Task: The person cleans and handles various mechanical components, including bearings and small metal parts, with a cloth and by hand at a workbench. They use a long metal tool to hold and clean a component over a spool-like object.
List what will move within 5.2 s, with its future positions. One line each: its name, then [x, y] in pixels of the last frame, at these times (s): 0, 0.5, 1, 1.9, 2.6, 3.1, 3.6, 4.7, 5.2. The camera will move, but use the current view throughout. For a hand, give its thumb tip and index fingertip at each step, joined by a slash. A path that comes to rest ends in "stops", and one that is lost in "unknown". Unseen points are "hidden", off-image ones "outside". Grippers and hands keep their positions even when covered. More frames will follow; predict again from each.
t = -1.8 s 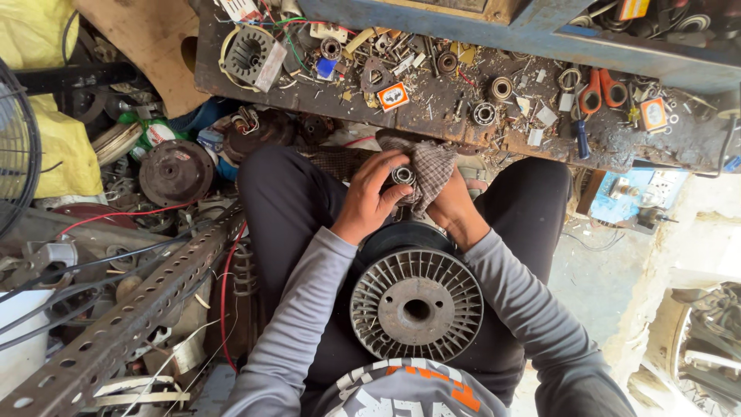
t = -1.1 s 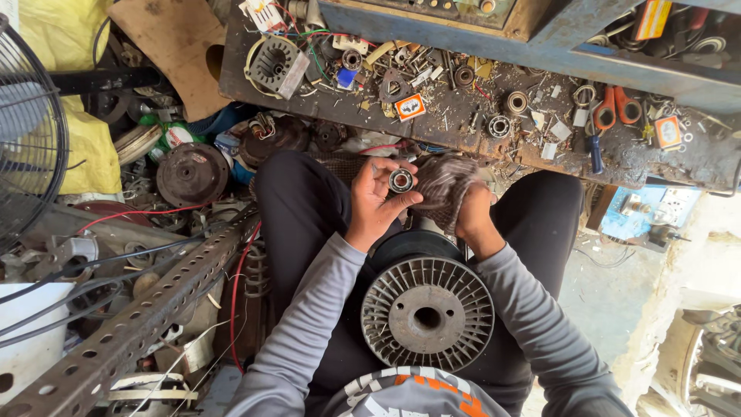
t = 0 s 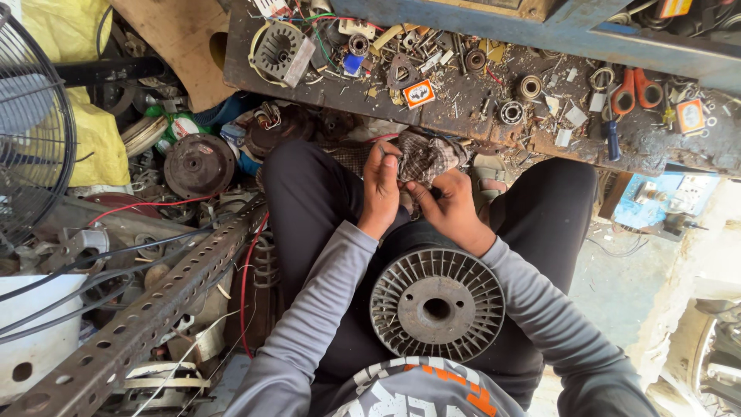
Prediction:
checkered cloth rag: [426, 160] [427, 173] [445, 153] [436, 162] [445, 191] [460, 159] [442, 161] [449, 155] [453, 172]
silver ball bearing: [399, 165] [398, 162] [402, 156] [406, 163] [426, 184] [405, 170] [413, 176] [419, 165] [427, 168]
left hand: [391, 158]/[398, 161] [399, 168]/[396, 152] [400, 165]/[399, 153] [416, 180]/[411, 160] [415, 189]/[417, 185] [393, 175]/[401, 166] [402, 179]/[406, 177] [406, 169]/[408, 157] [431, 180]/[418, 163]
right hand: [410, 187]/[411, 187] [438, 165]/[421, 155] [431, 176]/[429, 172] [423, 173]/[418, 169] [442, 181]/[434, 182] [462, 172]/[461, 154] [426, 183]/[431, 190] [437, 175]/[442, 148] [441, 168]/[442, 153]

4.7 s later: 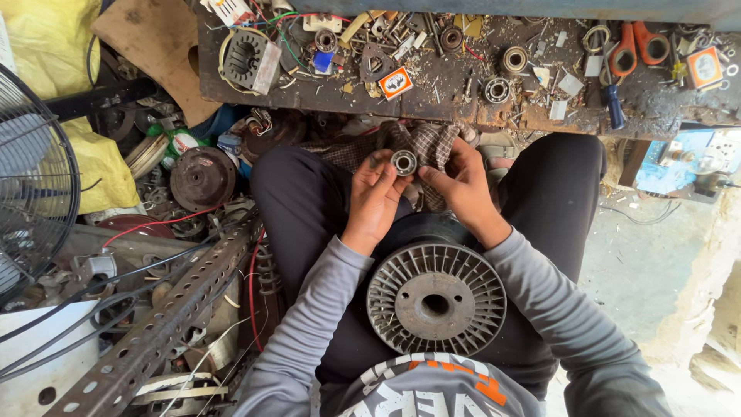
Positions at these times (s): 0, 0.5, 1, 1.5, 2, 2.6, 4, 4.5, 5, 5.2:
checkered cloth rag: [431, 148] [437, 165] [421, 161] [412, 155] [442, 147] [411, 145] [436, 188] [455, 150] [440, 149] [434, 151]
silver ball bearing: [403, 162] [410, 165] [407, 164] [404, 164] [402, 163] [388, 161] [414, 191] [390, 171] stops
left hand: [390, 168]/[392, 155] [415, 177]/[399, 161] [407, 176]/[406, 172] [371, 164]/[393, 163] [386, 170]/[396, 169] [377, 165]/[383, 159] [411, 200]/[409, 191] [377, 176]/[388, 169] [387, 177]/[401, 172] [388, 175]/[400, 165]
right hand: [421, 170]/[423, 142] [424, 163]/[423, 147] [428, 163]/[418, 164] [418, 175]/[412, 170] [464, 135]/[451, 121] [404, 168]/[408, 165] [435, 174]/[423, 176] [437, 172]/[447, 131] [415, 172]/[421, 163] [412, 176]/[418, 159]

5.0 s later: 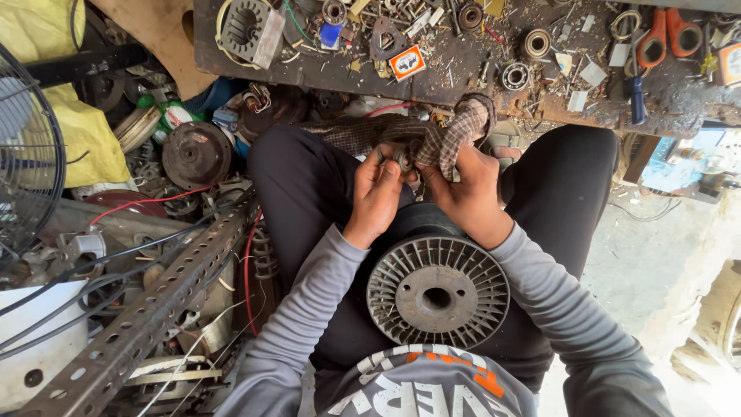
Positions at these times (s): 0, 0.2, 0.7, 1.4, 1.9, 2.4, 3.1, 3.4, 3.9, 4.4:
checkered cloth rag: [449, 137] [443, 139] [439, 160] [428, 168] [421, 159] [404, 156] [399, 144] [403, 150] [407, 161] [390, 156]
silver ball bearing: [401, 158] [398, 154] [413, 159] [457, 60] [461, 69] stops
rusty brown bearing: [470, 16] [470, 16] [470, 16] [470, 16] [470, 16] [470, 16] [470, 16] [470, 16] [470, 16] [445, 24]
left hand: [392, 164]/[406, 159] [393, 162]/[405, 152] [417, 167]/[404, 164] [469, 74]/[465, 57] [412, 159]/[406, 141] [392, 165]/[396, 137] [401, 171]/[405, 154] [417, 179]/[411, 181] [431, 172]/[428, 158] [472, 42]/[490, 14]
right hand: [422, 160]/[428, 152] [417, 164]/[425, 147] [429, 165]/[429, 139] [437, 150]/[434, 147] [424, 154]/[415, 158] [431, 146]/[416, 141] [408, 153]/[404, 141] [416, 144]/[409, 144] [409, 146]/[406, 143] [404, 144]/[397, 134]

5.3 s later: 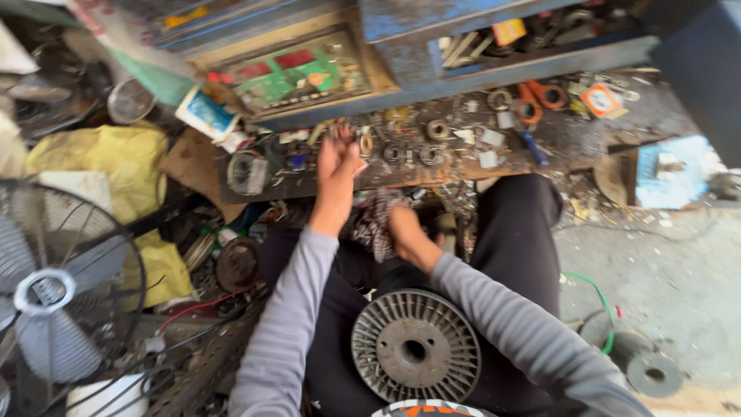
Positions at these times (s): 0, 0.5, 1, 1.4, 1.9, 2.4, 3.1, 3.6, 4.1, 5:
checkered cloth rag: [374, 222] [372, 213] [371, 211] [379, 212] [378, 209] [361, 214] [364, 216] [347, 226] [364, 200] [362, 210]
rusty brown bearing: [343, 134] [351, 221] hidden hidden hidden hidden hidden hidden hidden hidden
left hand: [354, 147]/[350, 134] [351, 226]/[350, 214] [320, 224]/[341, 207] [311, 224]/[339, 207] [352, 215]/[362, 200] [339, 213]/[340, 197] [345, 210]/[360, 197] [339, 213]/[361, 198] [333, 214]/[344, 190] [332, 213]/[331, 193]
right hand: [390, 198]/[377, 195] [378, 226]/[379, 221] [374, 209]/[367, 202] [387, 194]/[370, 195] [391, 186]/[383, 190] [365, 215]/[359, 215] [363, 210]/[362, 207] [324, 227]/[329, 220] [371, 206]/[380, 208] [369, 207]/[367, 204]

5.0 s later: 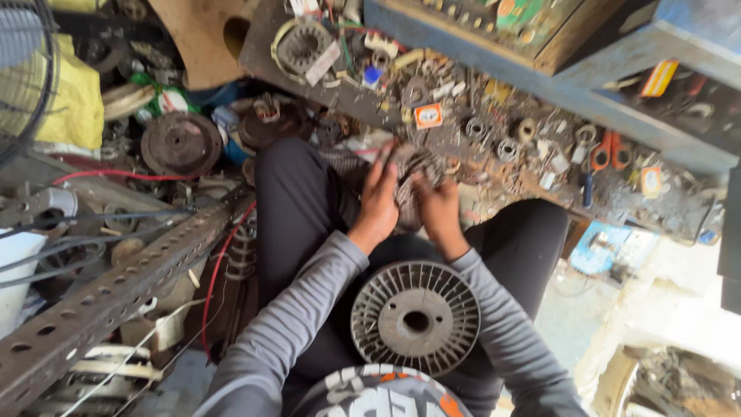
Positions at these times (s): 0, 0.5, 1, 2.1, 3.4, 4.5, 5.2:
checkered cloth rag: [415, 176] [408, 170] [418, 168] [425, 170] [431, 172] [414, 190] [421, 173]
left hand: [392, 164]/[394, 142] [381, 158]/[395, 136] [394, 161]/[408, 140] [408, 166]/[415, 139] [414, 186]/[425, 142] [384, 169]/[401, 141] [380, 165]/[398, 147]
right hand: [418, 175]/[415, 171] [401, 197]/[402, 185] [402, 184]/[403, 172] [409, 182]/[410, 169] [408, 181]/[411, 170] [407, 199]/[409, 176] [441, 179]/[424, 163]

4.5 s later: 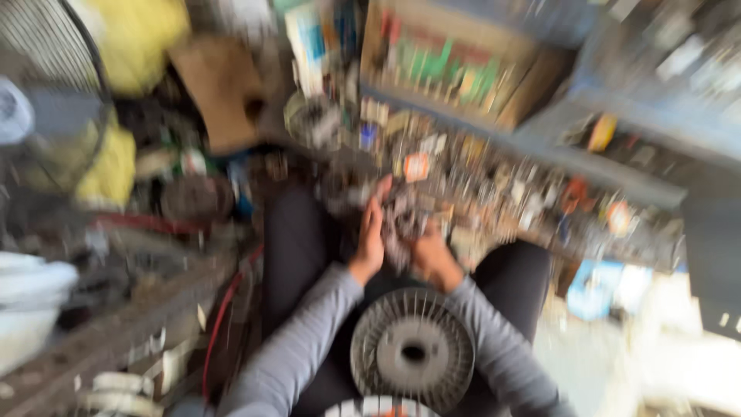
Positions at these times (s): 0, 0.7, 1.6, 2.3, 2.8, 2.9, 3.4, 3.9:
checkered cloth rag: [402, 225] [407, 208] [406, 209] [401, 213] stops
left hand: [373, 204]/[387, 181] [370, 202]/[386, 188] [385, 214]/[388, 194] [373, 206]/[385, 189] [374, 208]/[389, 191] [366, 205]/[385, 187] [356, 202]/[394, 185] [358, 200]/[391, 183]
right hand: [396, 234]/[397, 213] [425, 213]/[409, 199] [398, 223]/[397, 212] [409, 213]/[400, 211] [388, 221]/[389, 212] [389, 221]/[390, 210] [378, 231]/[383, 214] [388, 218]/[386, 214]

